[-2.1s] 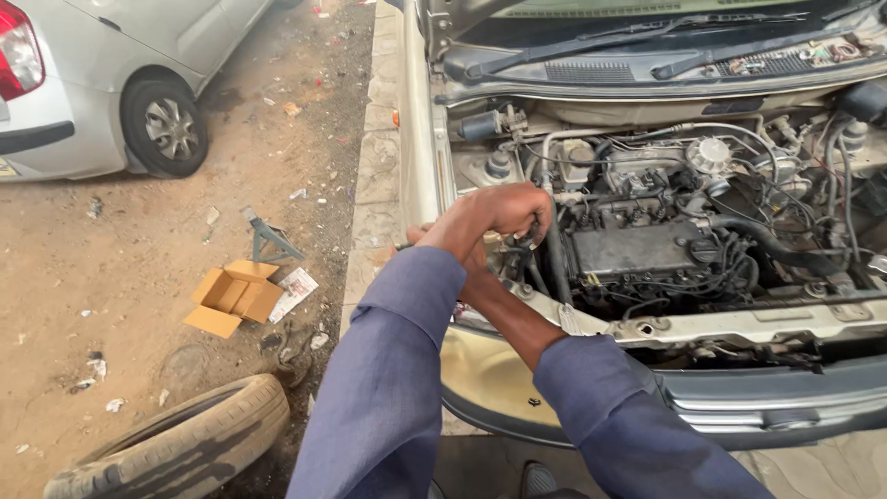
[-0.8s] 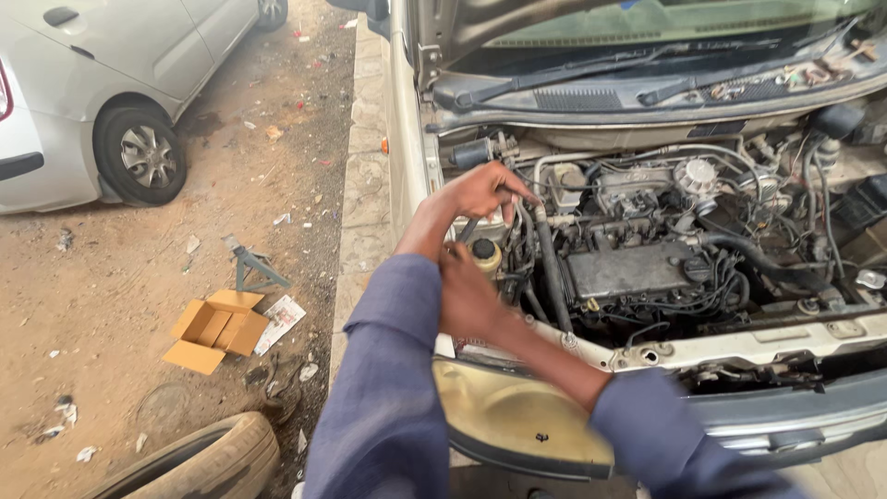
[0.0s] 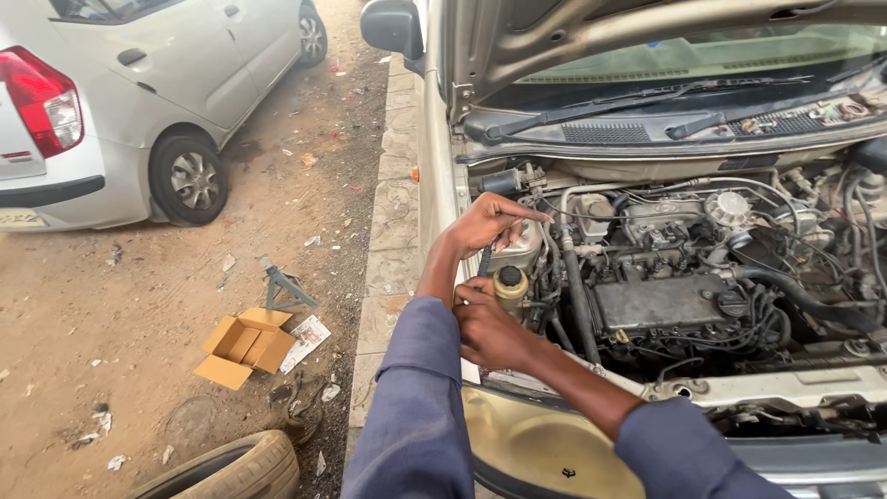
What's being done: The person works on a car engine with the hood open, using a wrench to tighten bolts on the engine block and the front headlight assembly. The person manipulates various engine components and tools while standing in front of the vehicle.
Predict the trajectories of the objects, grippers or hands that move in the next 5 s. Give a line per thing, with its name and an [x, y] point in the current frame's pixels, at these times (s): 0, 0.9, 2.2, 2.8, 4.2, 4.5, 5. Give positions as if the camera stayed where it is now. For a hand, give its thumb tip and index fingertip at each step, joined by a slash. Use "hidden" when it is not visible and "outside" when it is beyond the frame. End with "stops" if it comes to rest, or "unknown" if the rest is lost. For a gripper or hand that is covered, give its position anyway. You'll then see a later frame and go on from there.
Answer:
dark metal T-handle socket wrench: [484, 262] [483, 280] [504, 287] [489, 283] [477, 301] [484, 287] [482, 280]
left hand: [515, 227]/[542, 218] [494, 221]/[511, 223] [507, 307]/[489, 266] [494, 295]/[474, 318] [495, 321]/[500, 320] [454, 289]/[441, 266] [481, 237]/[481, 232]
right hand: [457, 348]/[459, 340] [465, 323]/[492, 283] [517, 306]/[515, 290] [498, 284]/[483, 281] [452, 289]/[455, 254] [468, 289]/[477, 249] [472, 305]/[489, 268]

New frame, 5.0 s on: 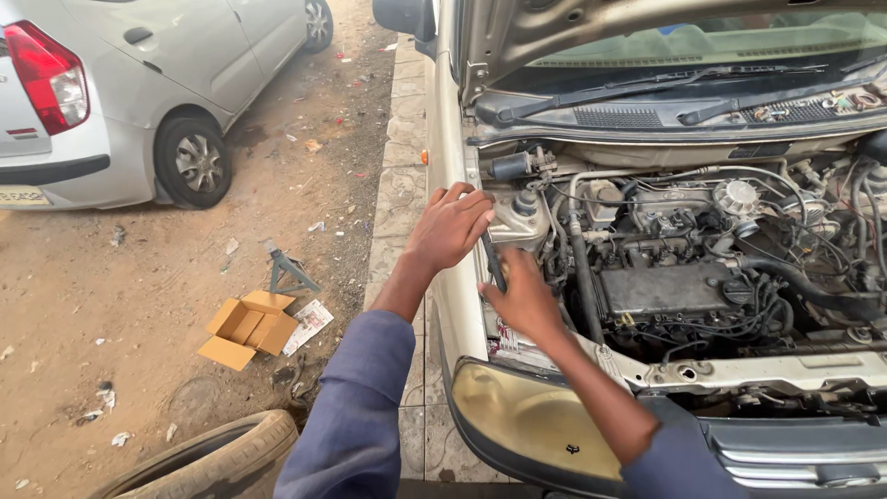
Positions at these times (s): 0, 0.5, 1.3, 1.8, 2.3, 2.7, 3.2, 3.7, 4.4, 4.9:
dark metal T-handle socket wrench: [492, 259] [480, 259] [510, 269] [498, 257] [503, 254] [497, 266] [475, 263] [477, 270] [504, 252] [506, 251]
left hand: [493, 215]/[492, 211] [481, 212]/[478, 212] [486, 282]/[471, 289] [501, 294]/[488, 312] [507, 292]/[498, 304] [553, 327]/[542, 329] [536, 281]/[541, 273] [528, 317]/[522, 300] [533, 213]/[538, 219] [466, 231]/[469, 235]
right hand: [481, 284]/[499, 248] [461, 281]/[488, 273] [561, 242]/[536, 237] [509, 207]/[474, 173] [486, 219]/[501, 208] [456, 251]/[436, 217] [433, 272]/[421, 248] [430, 270]/[428, 257] [475, 328]/[485, 327] [564, 263]/[555, 224]

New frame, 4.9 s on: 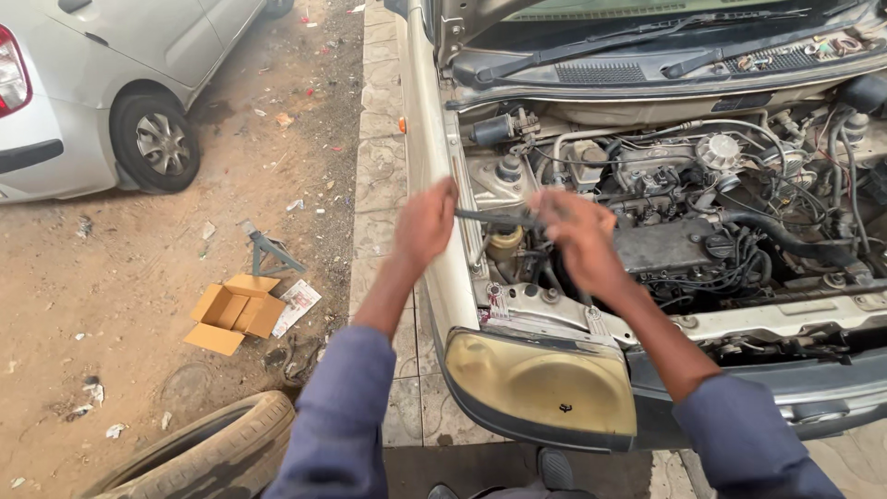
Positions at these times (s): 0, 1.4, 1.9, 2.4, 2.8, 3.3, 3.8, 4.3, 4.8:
dark metal T-handle socket wrench: [492, 218] [497, 236] [482, 259] [503, 243] [497, 250] [493, 235] [491, 235] [515, 251] [487, 260]
left hand: [450, 200]/[454, 204] [565, 395]/[589, 351] [524, 259]/[561, 259] [509, 216]/[505, 199] [463, 215]/[452, 227] [476, 229]/[468, 256] [549, 222]/[563, 257] [495, 386]/[516, 380] [519, 254]/[513, 249]
right hand: [551, 227]/[540, 187] [417, 228]/[437, 220] [420, 277]/[430, 265] [479, 324]/[477, 314] [560, 233]/[559, 199] [520, 181]/[521, 160] [424, 245]/[413, 245] [444, 297]/[478, 295] [450, 329]/[472, 320]

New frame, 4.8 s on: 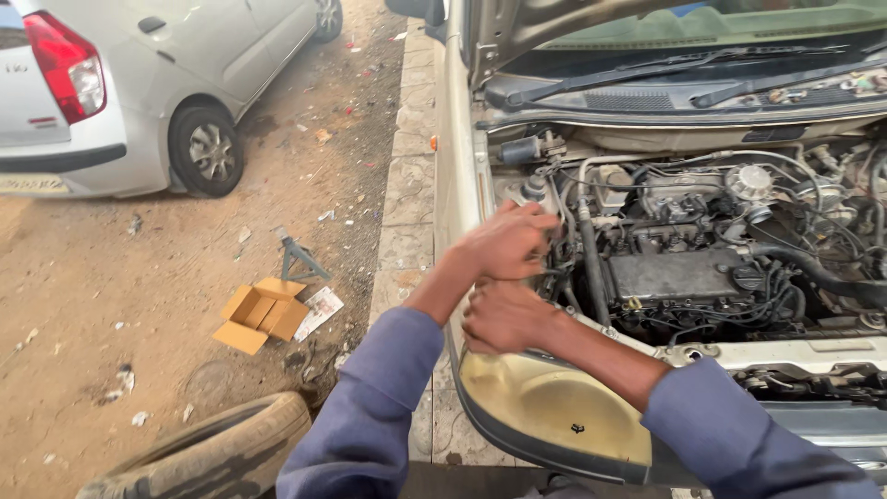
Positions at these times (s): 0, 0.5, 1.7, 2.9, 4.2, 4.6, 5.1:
dark metal T-handle socket wrench: [506, 274] [497, 258] [533, 277] [499, 259] [523, 288] [533, 245] [529, 265]
left hand: [538, 270]/[533, 266] [481, 234]/[467, 255] [543, 452]/[555, 438] [494, 277]/[485, 292] [564, 246]/[575, 239] [542, 207]/[532, 219] [513, 257]/[497, 286]
right hand: [465, 339]/[487, 332] [535, 265]/[521, 231] [466, 319]/[442, 306] [518, 212]/[505, 183] [504, 346]/[498, 333] [562, 372]/[524, 336] [563, 236]/[562, 216]

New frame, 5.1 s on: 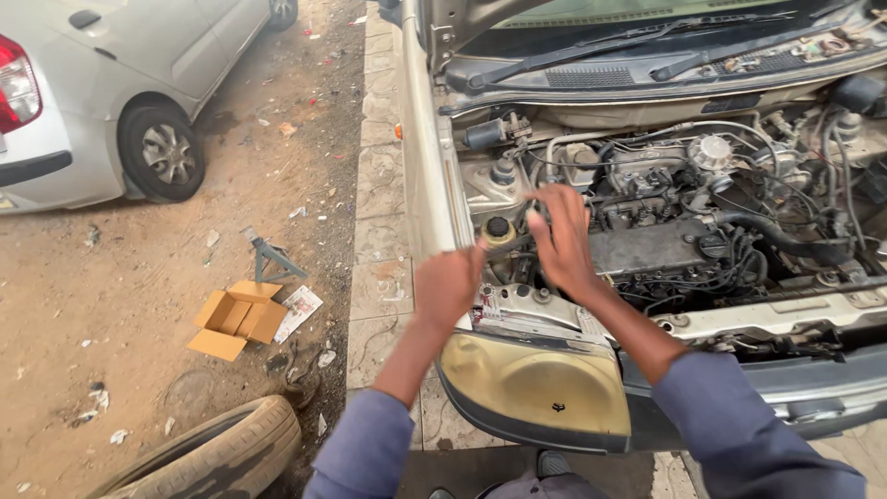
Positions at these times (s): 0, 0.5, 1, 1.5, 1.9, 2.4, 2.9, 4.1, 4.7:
dark metal T-handle socket wrench: [502, 249] [497, 257] [524, 299] [512, 266] [492, 262] [456, 245] [483, 246] [483, 289] [480, 279]
left hand: [485, 243]/[472, 274] [557, 283]/[563, 289] [574, 249]/[597, 254] [498, 419]/[525, 407] [530, 264]/[554, 229] [437, 192]/[429, 198] [495, 270]/[477, 286] [517, 280]/[511, 286] [468, 288]/[484, 298]
right hand: [533, 218]/[531, 198] [424, 243]/[392, 226] [465, 355]/[451, 349] [432, 319]/[455, 302] [429, 328]/[431, 315] [471, 293]/[443, 278] [483, 191]/[471, 161] [434, 356]/[409, 358] [495, 279]/[461, 248]

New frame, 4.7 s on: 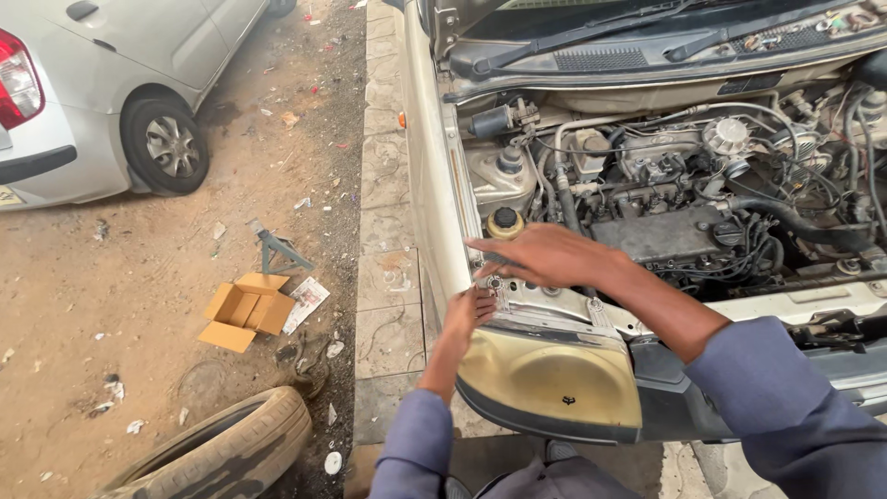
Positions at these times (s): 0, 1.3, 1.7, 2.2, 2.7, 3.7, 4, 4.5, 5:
dark metal T-handle socket wrench: [488, 270] [497, 265] [507, 225] [508, 190] [497, 207] [482, 220] [496, 208] [489, 211] [490, 202]
left hand: [475, 279]/[492, 289] [537, 217]/[543, 207] [514, 207]/[498, 199] [482, 195]/[463, 214] [551, 289]/[540, 269] [495, 183]/[468, 199] [481, 189]/[459, 208] [502, 249]/[500, 265] [467, 195]/[477, 178]
right hand: [503, 272]/[468, 240] [483, 285]/[489, 279] [539, 293]/[504, 284] [534, 214]/[545, 186] [488, 201]/[468, 198] [533, 264]/[488, 262] [513, 263]/[504, 241] [475, 204]/[499, 195] [516, 194]/[497, 184]

